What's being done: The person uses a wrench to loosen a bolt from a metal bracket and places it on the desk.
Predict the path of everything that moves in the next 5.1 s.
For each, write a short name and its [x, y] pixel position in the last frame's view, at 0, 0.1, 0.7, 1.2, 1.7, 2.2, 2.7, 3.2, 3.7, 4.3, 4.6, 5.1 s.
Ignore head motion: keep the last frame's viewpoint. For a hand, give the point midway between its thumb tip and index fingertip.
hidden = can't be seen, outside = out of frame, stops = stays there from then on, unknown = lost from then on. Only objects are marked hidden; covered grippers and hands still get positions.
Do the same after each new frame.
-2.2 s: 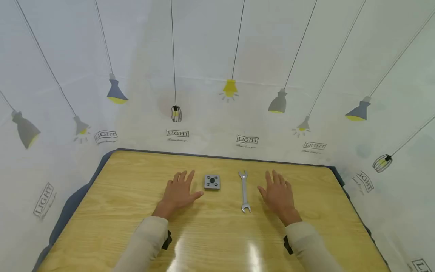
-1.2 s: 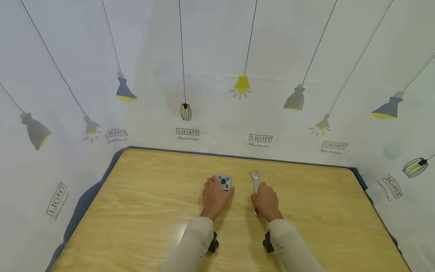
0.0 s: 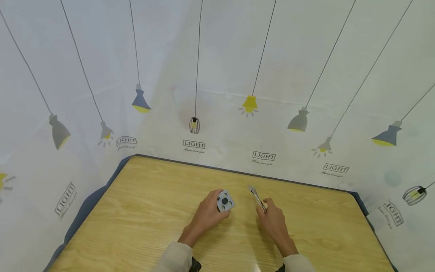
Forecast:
silver open-end wrench: [263, 206] [263, 205] [249, 217] [250, 219] [252, 215] [252, 215] [245, 218] [251, 215] [253, 213] [248, 218] [249, 216] [254, 211]
square gray metal bracket: [225, 202] [225, 202] [229, 200] [231, 202] [232, 205] [229, 200] [230, 199] [230, 204] [232, 205] [232, 199] [232, 200] [234, 204]
black bolt: [225, 201] [225, 201] [228, 199] [231, 201] [233, 204] [229, 198] [229, 199] [230, 202] [232, 202] [232, 199] [232, 199] [234, 203]
left hand: [226, 196] [226, 197] [229, 196] [231, 198] [233, 201] [230, 196] [229, 196] [232, 199] [232, 200] [231, 196] [231, 197] [235, 199]
right hand: [259, 200] [257, 201] [241, 211] [241, 212] [245, 211] [242, 207] [235, 212] [242, 211] [243, 207] [238, 211] [241, 210] [246, 207]

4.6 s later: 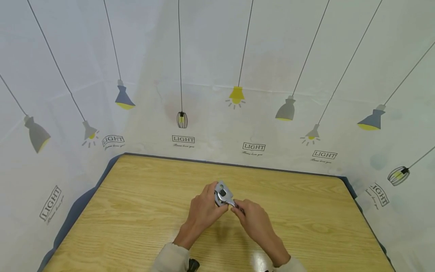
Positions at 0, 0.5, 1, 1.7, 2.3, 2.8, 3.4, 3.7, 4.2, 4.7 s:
silver open-end wrench: [239, 208] [243, 203] [259, 201] [258, 214] [255, 216] [253, 233] stops
square gray metal bracket: [223, 193] [225, 197] [226, 196] stops
black bolt: [222, 193] [225, 196] [226, 195] [227, 196] [227, 196] [229, 197] [236, 199] stops
left hand: [222, 190] [225, 192] [227, 191] [229, 192] [228, 192] [230, 193] stops
right hand: [232, 203] [237, 199] [253, 200] [255, 206] [254, 204] [241, 188] [231, 196] stops

